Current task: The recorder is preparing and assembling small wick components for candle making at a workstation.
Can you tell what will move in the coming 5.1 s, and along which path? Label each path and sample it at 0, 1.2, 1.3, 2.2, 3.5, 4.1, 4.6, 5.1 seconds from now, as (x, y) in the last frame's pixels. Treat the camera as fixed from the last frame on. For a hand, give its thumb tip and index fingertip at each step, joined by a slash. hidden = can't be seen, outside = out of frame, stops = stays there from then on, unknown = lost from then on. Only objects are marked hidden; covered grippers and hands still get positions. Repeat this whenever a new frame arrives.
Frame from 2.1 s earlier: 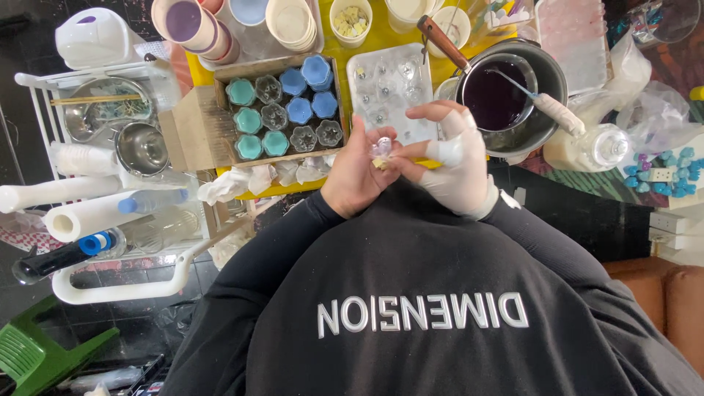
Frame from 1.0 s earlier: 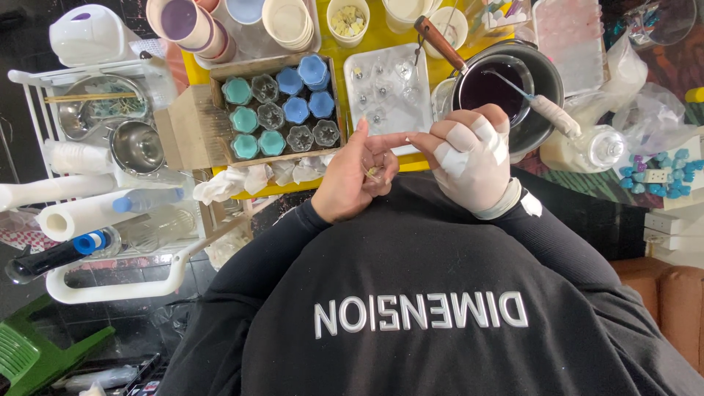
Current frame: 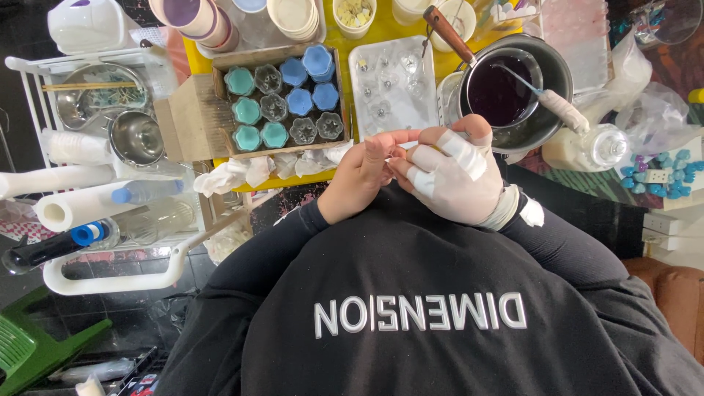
clear plastic candle mold: hidden hidden hidden hidden (374, 147) (333, 147) (323, 158) (330, 157)
left hand: (372, 140)/(422, 135) (377, 140)/(419, 136) (376, 139)/(417, 134) (379, 142)/(417, 126) (343, 114)/(385, 129) (303, 122)/(338, 134) (297, 135)/(327, 145) (308, 131)/(335, 144)
right hand: (405, 173)/(398, 162) (398, 168)/(406, 157) (400, 170)/(408, 159) (403, 166)/(402, 154) (394, 174)/(392, 165) (399, 150)/(399, 146) (402, 123)/(402, 115) (402, 121)/(402, 117)

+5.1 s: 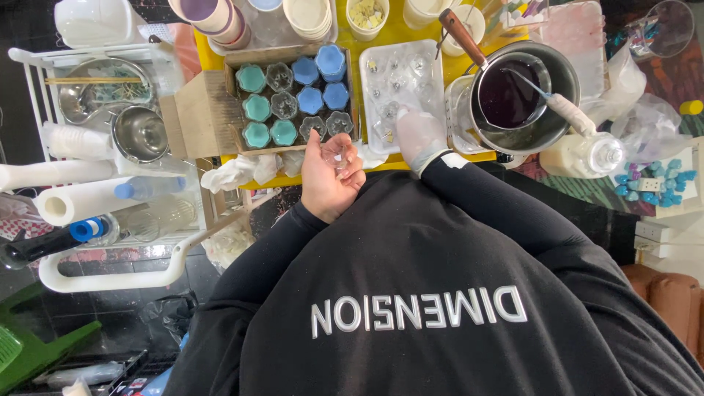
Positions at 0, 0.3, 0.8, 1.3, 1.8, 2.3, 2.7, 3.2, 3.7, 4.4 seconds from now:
clear plastic candle mold: (337, 156) (337, 157) (366, 175) (374, 180) (372, 177) (373, 177) (374, 174) (374, 171) stops
small metal wick tab: hidden hidden (410, 149) (408, 153) (406, 157) (413, 148) (411, 142) (407, 134) (408, 135) (415, 124)
left hand: (315, 130)/(343, 143) (317, 130)/(345, 145) (365, 135)/(404, 151) (373, 140)/(411, 153) (369, 134)/(410, 145) (370, 135)/(411, 143) (370, 133)/(411, 140) (366, 131)/(406, 136) (367, 131)/(407, 131) (368, 124)/(410, 127)
right hand: (406, 124)/(407, 120) (404, 128)/(402, 126) (414, 157)/(422, 139) (416, 160)/(411, 150) (409, 161)/(410, 150) (414, 147)/(418, 144) (412, 140)/(418, 137) (405, 142)/(415, 135) (407, 133)/(414, 130) (418, 131)/(425, 128)

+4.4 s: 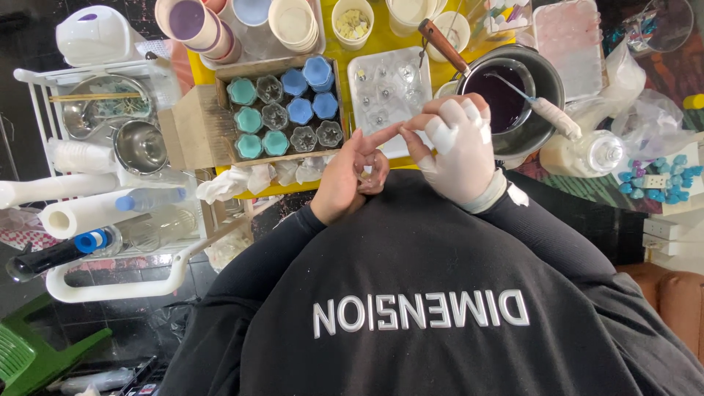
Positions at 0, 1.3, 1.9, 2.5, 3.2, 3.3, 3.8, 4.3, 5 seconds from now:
clear plastic candle mold: (367, 171) (355, 163) (359, 166) (372, 159) (384, 157) (384, 157) (397, 156) (490, 161) (482, 101)
small metal wick tab: (400, 126) hidden hidden (372, 157) (380, 159) (381, 159) (387, 160) (467, 166) (470, 130)
left hand: (356, 127)/(399, 129) (341, 139)/(402, 131) (343, 140)/(402, 137) (332, 131)/(401, 122) (342, 129)/(408, 126) (340, 129)/(409, 126) (353, 118)/(406, 143) (363, 127)/(363, 151) (354, 130)/(357, 155)
right hand: (404, 133)/(410, 130) (379, 173)/(380, 167) (378, 178)/(381, 173) (384, 183)/(394, 160) (382, 170)/(389, 165) (382, 170)/(389, 165) (384, 188)/(389, 145) (446, 177)/(456, 152) (470, 107)/(463, 100)

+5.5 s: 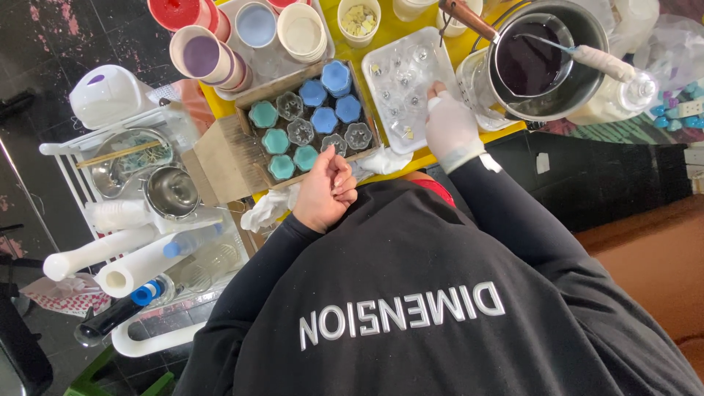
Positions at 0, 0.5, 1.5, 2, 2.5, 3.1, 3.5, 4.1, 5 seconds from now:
clear plastic candle mold: hidden hidden (344, 173) (344, 176) (346, 177) (368, 167) (380, 172) (385, 176) (379, 170)
left hand: (330, 147)/(337, 169) (372, 150)/(382, 167) (353, 156)/(367, 169) (354, 161)/(370, 170) (364, 164)/(375, 166) (386, 162)/(390, 167) (403, 165)/(402, 165) (412, 170)/(409, 171) (401, 166)/(405, 166)
right hand: (435, 113)/(433, 93) (383, 197)/(371, 181) (409, 138)/(412, 136) (411, 136)/(409, 132) (424, 135)/(432, 133) (403, 159)/(405, 162) (411, 157)/(411, 159) (421, 167)/(416, 159) (421, 175)/(414, 168)

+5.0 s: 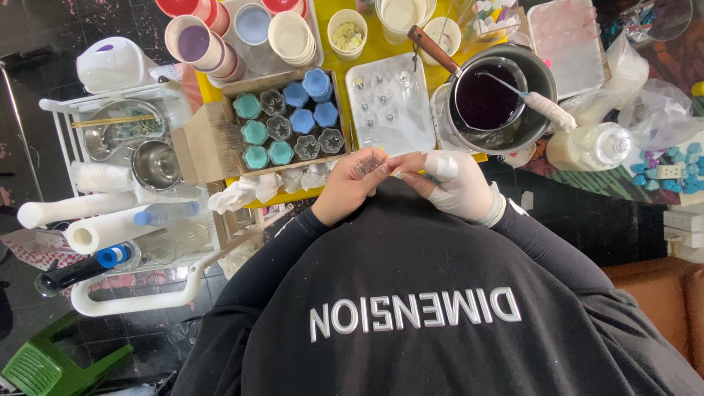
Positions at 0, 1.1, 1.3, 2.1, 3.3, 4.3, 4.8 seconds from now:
clear plastic candle mold: (365, 167) (378, 150) (378, 152) (387, 157) stops
left hand: (387, 166)/(391, 168) (362, 116)/(392, 148) (364, 116)/(397, 146) (371, 125)/(395, 165) (366, 138)/(400, 172) stops
right hand: (405, 176)/(399, 168) (391, 187)/(388, 183) (399, 185)/(399, 180) (411, 161)/(412, 158) (391, 171)/(391, 161) stops

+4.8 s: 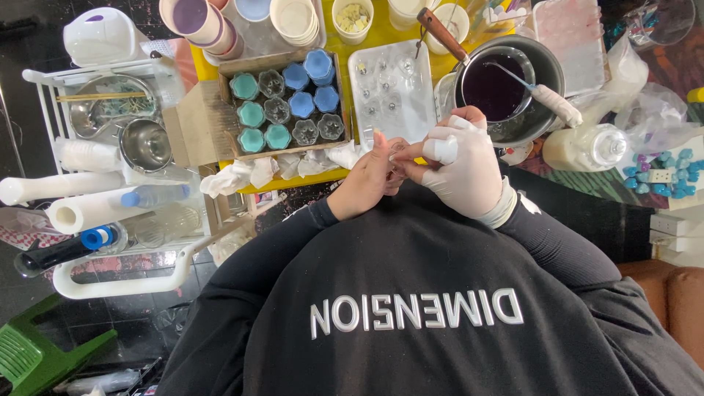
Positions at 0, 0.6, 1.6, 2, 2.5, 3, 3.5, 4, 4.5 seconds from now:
clear plastic candle mold: (394, 157) (392, 158) (306, 169) (304, 175) (322, 165) (331, 143) (333, 141) (334, 140) (339, 143)
left hand: (377, 132)/(405, 169) (373, 128)/(403, 166) (294, 151)/(313, 169) (294, 156)/(312, 177) (315, 147)/(331, 171) (322, 125)/(344, 146) (323, 123)/(346, 142) (322, 124)/(345, 142) (330, 125)/(349, 144)
right hand: (398, 169)/(402, 160) (402, 168)/(406, 157) (395, 147)/(398, 144) (402, 155)/(408, 155) outside outside outside outside outside

